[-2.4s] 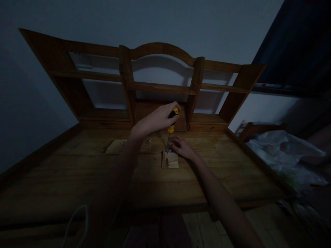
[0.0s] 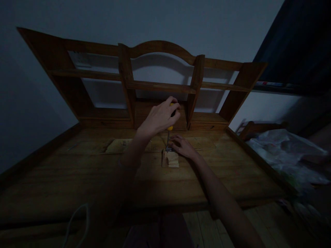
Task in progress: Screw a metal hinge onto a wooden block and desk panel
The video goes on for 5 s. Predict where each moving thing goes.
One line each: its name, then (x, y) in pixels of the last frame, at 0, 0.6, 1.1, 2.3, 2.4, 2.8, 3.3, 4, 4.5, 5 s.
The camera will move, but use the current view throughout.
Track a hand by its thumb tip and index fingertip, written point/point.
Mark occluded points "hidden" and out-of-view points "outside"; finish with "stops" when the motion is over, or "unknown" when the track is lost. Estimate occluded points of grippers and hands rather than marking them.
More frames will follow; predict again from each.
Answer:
left hand: (179, 113)/(180, 110) (179, 114)/(181, 109) (175, 113)/(179, 109) (176, 114)/(179, 108) (177, 115)/(181, 108) (181, 117)/(181, 108) (181, 119)/(179, 108) (181, 119)/(180, 108) (182, 120)/(179, 110) (184, 118)/(181, 109)

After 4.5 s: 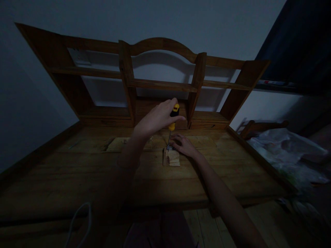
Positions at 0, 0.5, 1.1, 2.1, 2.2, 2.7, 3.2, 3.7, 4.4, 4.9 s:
left hand: (183, 118)/(181, 108) (185, 116)/(182, 107) (180, 117)/(188, 112) (188, 116)/(182, 110) (187, 115)/(184, 112) (175, 125)/(182, 110) (179, 118)/(178, 109) (179, 120)/(184, 111) (178, 120)/(184, 113) (179, 115)/(179, 103)

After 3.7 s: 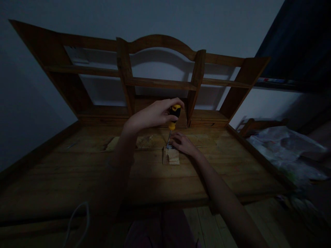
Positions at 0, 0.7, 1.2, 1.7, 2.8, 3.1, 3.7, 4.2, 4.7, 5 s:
left hand: (178, 119)/(183, 109) (177, 118)/(183, 111) (178, 114)/(178, 102) (175, 113)/(181, 104) (182, 112)/(178, 107) (178, 110)/(177, 105) (177, 111)/(173, 104) (180, 113)/(175, 103) (177, 117)/(179, 104) (176, 114)/(177, 102)

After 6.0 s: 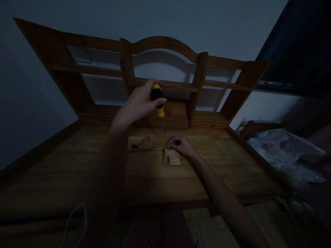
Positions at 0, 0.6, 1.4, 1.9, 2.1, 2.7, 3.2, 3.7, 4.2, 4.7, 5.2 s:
yellow and black screwdriver: (160, 110) (160, 110) (159, 110) (158, 110) (157, 110) (156, 110) (154, 110) (154, 111) stops
left hand: (166, 101)/(163, 86) (166, 102)/(163, 87) (165, 103)/(162, 87) (163, 103)/(160, 87) (162, 103)/(160, 87) (162, 103)/(159, 88) (160, 102)/(157, 88) stops

